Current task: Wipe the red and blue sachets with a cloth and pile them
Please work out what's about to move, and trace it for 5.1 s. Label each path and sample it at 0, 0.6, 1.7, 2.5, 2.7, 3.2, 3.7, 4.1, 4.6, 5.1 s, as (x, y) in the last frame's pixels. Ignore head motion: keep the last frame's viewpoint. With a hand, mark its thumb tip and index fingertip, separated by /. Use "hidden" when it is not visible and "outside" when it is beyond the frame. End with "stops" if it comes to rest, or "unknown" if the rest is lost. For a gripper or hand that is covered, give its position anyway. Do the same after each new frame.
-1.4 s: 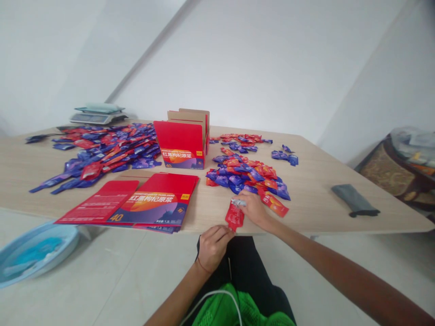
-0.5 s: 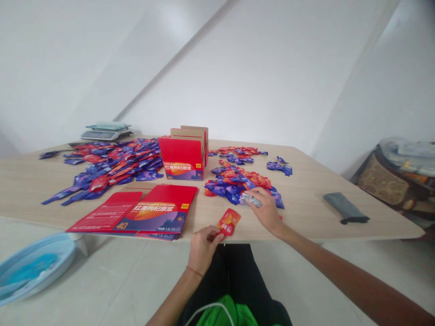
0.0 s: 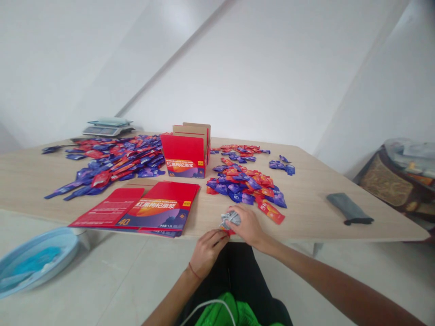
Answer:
small grey cloth: (230, 219) (238, 207) (236, 206) (310, 207) stops
red sachet: (230, 230) (231, 221) (231, 222) (226, 212) (227, 213) (217, 222) (220, 212) hidden hidden hidden
left hand: (227, 243)/(232, 240) (225, 241)/(231, 240) (225, 241)/(232, 240) (241, 217)/(239, 213) (244, 215)/(238, 215) (251, 238)/(245, 219) (259, 225)/(264, 224) (254, 193)/(256, 194) (247, 158)/(247, 160) (244, 172)/(247, 171)
right hand: (230, 221)/(228, 214) (239, 208)/(234, 205) (241, 207)/(235, 206) (311, 208)/(308, 205) stops

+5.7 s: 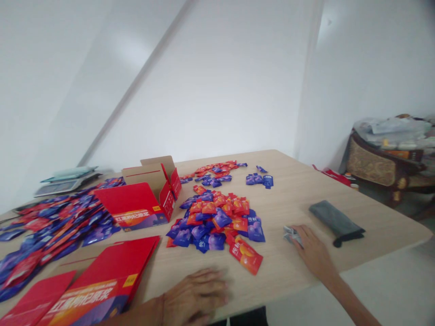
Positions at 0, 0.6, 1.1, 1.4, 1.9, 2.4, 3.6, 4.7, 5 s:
small grey cloth: (292, 235) (292, 236) (293, 235) (292, 234) (291, 235) (293, 235) (206, 287) (195, 310) (212, 272)
blue sachet: hidden hidden (228, 177) (229, 177) (230, 178) (205, 291) (193, 306) (192, 311) (196, 309)
left hand: (210, 320)/(230, 305) (220, 297)/(236, 289) (231, 183)/(230, 179) (228, 181)/(226, 178) (222, 186)/(224, 181) (198, 304)/(202, 294) outside outside outside
right hand: (293, 237)/(290, 230) (293, 237)/(290, 230) (293, 238)/(291, 229) (292, 237)/(291, 228) (291, 236)/(289, 229) (293, 238)/(292, 231) (202, 293)/(199, 279) (196, 313)/(188, 309) (213, 271)/(206, 272)

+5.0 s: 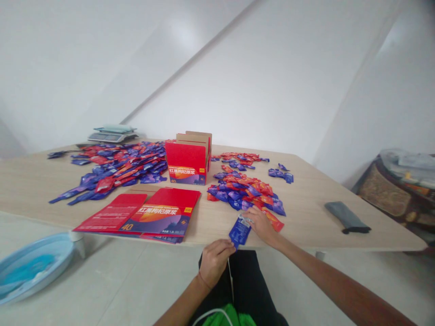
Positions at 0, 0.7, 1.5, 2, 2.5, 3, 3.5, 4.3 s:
small grey cloth: (245, 219) (256, 215) (246, 218) (244, 221) (293, 205) (309, 213) stops
blue sachet: (240, 232) (237, 229) (236, 231) (236, 232) (247, 224) (236, 226) (250, 228) hidden
left hand: (233, 251)/(237, 252) (227, 243)/(228, 241) (226, 248)/(232, 245) (226, 247)/(233, 245) (248, 241)/(250, 229) (261, 247)/(250, 225) (270, 249)/(270, 251) (264, 190)/(263, 191)
right hand: (247, 219)/(240, 219) (254, 216)/(250, 210) (246, 220)/(240, 216) (243, 222)/(238, 220) (289, 205)/(286, 201) (310, 214)/(306, 210) stops

